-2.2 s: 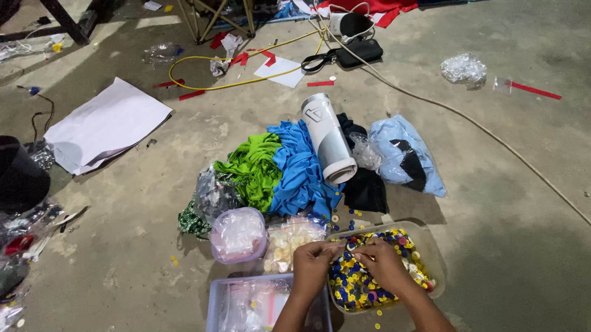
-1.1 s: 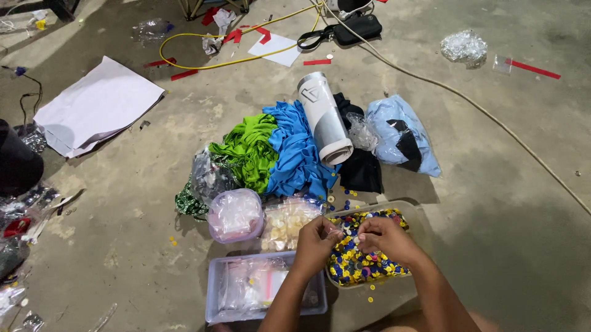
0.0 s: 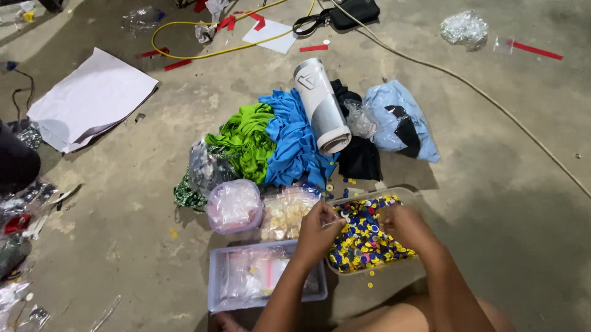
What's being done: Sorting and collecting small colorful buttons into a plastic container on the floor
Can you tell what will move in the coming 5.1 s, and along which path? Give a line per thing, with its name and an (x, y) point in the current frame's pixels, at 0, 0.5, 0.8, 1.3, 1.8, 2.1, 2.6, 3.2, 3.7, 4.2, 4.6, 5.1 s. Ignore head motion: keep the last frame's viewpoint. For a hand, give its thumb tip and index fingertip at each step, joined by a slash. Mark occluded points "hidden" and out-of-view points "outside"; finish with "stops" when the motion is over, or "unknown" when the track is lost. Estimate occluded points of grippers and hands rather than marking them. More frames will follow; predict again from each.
small clear zip bag of cream buttons: (334, 222) (333, 213) (332, 213) (333, 222) (336, 224) (339, 227) (345, 228) (343, 215) (333, 215) (337, 216) (343, 223) (340, 224)
left hand: (344, 221)/(336, 217) (329, 211)/(331, 206) (334, 215)/(336, 216) (341, 221)/(340, 221) (343, 223)/(342, 221) (348, 226)/(342, 222) (359, 235)/(349, 217) (341, 213)/(345, 213) (335, 211)/(332, 212) (337, 215)/(335, 215) (351, 223)/(345, 220) (347, 221)/(350, 216)
right hand: (384, 228)/(383, 226) (378, 228)/(377, 227) (375, 226)/(379, 226) (374, 231)/(371, 227) (369, 233)/(368, 229) (369, 231)/(369, 226) (343, 222)/(345, 220) (351, 207)/(347, 202) (353, 212)/(348, 209) (364, 215)/(361, 211) (360, 209)/(354, 204) (345, 224)/(340, 219)

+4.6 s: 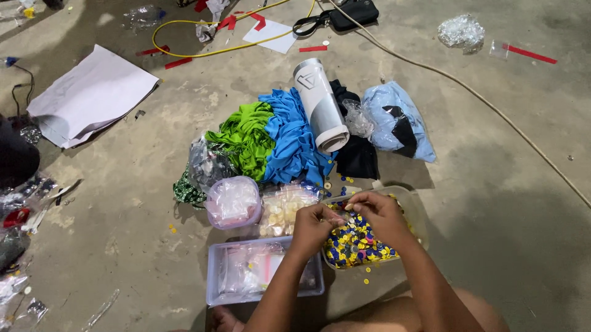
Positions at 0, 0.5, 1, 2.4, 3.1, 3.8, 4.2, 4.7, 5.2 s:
small clear zip bag of cream buttons: (338, 219) (335, 220) (329, 211) (342, 224) (339, 217) stops
left hand: (345, 220)/(340, 217) (342, 217)/(345, 213) (329, 206)/(335, 206) (349, 229)/(342, 224) (344, 214)/(342, 211) (344, 216)/(342, 214) (348, 221)/(343, 219) stops
right hand: (355, 206)/(349, 202) (340, 221)/(335, 216) (350, 244)/(350, 245) (368, 216)/(361, 213) (358, 213)/(351, 208) (383, 226)/(384, 218) (380, 208)/(379, 213) (393, 224)/(400, 225) (381, 212)/(388, 220)

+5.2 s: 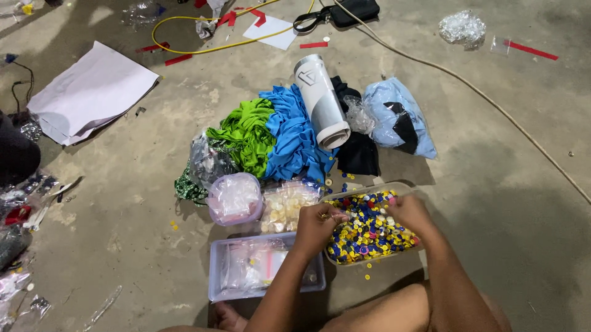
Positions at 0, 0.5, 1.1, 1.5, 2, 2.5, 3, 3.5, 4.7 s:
left hand: (348, 216)/(342, 216) (349, 215)/(343, 216) (349, 217)/(343, 217) (349, 217)/(344, 217) (350, 216)/(345, 217) (352, 217)/(346, 219) (350, 216)/(345, 217) (349, 220)/(342, 219) (351, 210)/(351, 208)
right hand: (383, 209)/(390, 217) (393, 222)/(399, 222) (389, 201)/(390, 205) (385, 218)/(386, 214) (403, 191)/(393, 193) (397, 219)/(400, 221) (398, 219)/(398, 221) (383, 208)/(380, 207) (359, 211)/(352, 212)

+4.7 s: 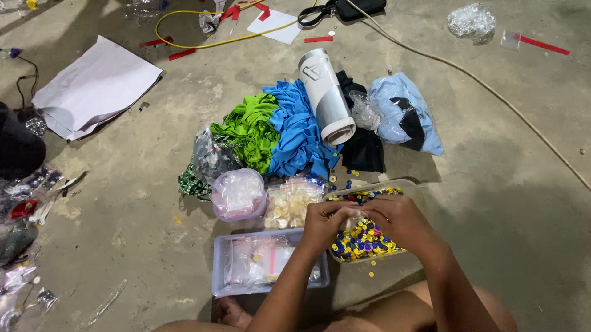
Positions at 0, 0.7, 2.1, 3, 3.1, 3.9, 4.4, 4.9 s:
small clear zip bag of cream buttons: (351, 219) (354, 222) (344, 223) (345, 222) (347, 217) (343, 220) (339, 211) (340, 203)
left hand: (355, 207)/(355, 205) (363, 224)/(353, 215) (346, 202)/(344, 206) (340, 204)/(339, 208) (336, 204)/(336, 208) (339, 199)/(337, 209) (329, 191)/(331, 199) (335, 196)/(335, 196)
right hand: (364, 208)/(356, 209) (381, 208)/(373, 189) (354, 202)/(352, 203) (352, 204)/(354, 203) (357, 201)/(359, 200) (348, 202)/(346, 203) (345, 204)/(342, 208) (342, 202)/(345, 209)

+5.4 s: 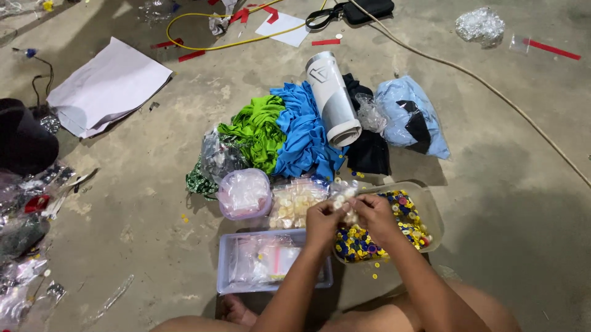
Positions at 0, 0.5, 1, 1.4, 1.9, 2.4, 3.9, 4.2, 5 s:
small clear zip bag of cream buttons: (345, 201) (301, 201) stops
larger clear bag with yellow strips: (276, 260) (276, 260) (276, 260) (276, 260) (276, 264) (272, 264) (281, 270) (281, 267) (299, 270)
left hand: (350, 202)/(340, 214) (298, 206)/(294, 211) (291, 202)/(279, 209) (288, 192)/(285, 203) (296, 196)/(293, 202) (296, 226)/(297, 232) (296, 237)/(299, 229) (298, 237)/(299, 230) (323, 225)/(322, 208)
right hand: (348, 196)/(349, 204) (347, 203)/(344, 210) (311, 251)/(311, 246) (314, 258)/(312, 261) (315, 256)/(321, 261) (310, 272)/(310, 273) (309, 234)/(309, 235) (317, 223)/(317, 228) (333, 213)/(325, 210)

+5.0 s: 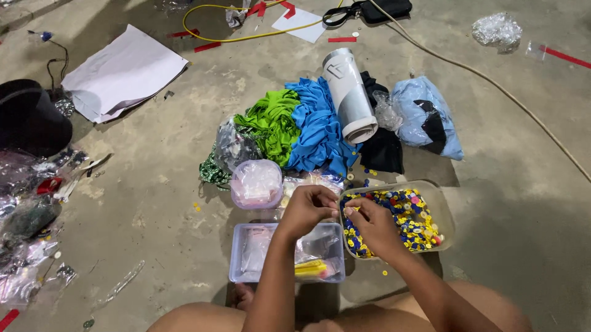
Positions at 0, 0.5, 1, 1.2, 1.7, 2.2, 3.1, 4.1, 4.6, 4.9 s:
small clear zip bag: hidden hidden (339, 211) (366, 200) (362, 204) (354, 207) (355, 216) (362, 212) stops
left hand: (340, 218)/(339, 200) (327, 194)/(325, 197) (320, 180)/(322, 175) (342, 192)/(358, 200) (364, 209)/(357, 209) (360, 212)/(350, 208) (357, 223)/(360, 213) (365, 223)/(357, 208) stops
right hand: (350, 206)/(342, 203) (320, 262)/(319, 260) (342, 212)/(337, 219) (378, 211)/(370, 209) (377, 203)/(365, 202) (365, 205)/(360, 198) (359, 217)/(350, 214) (392, 189)/(379, 183) (390, 191)/(376, 182) (387, 192)/(372, 183)

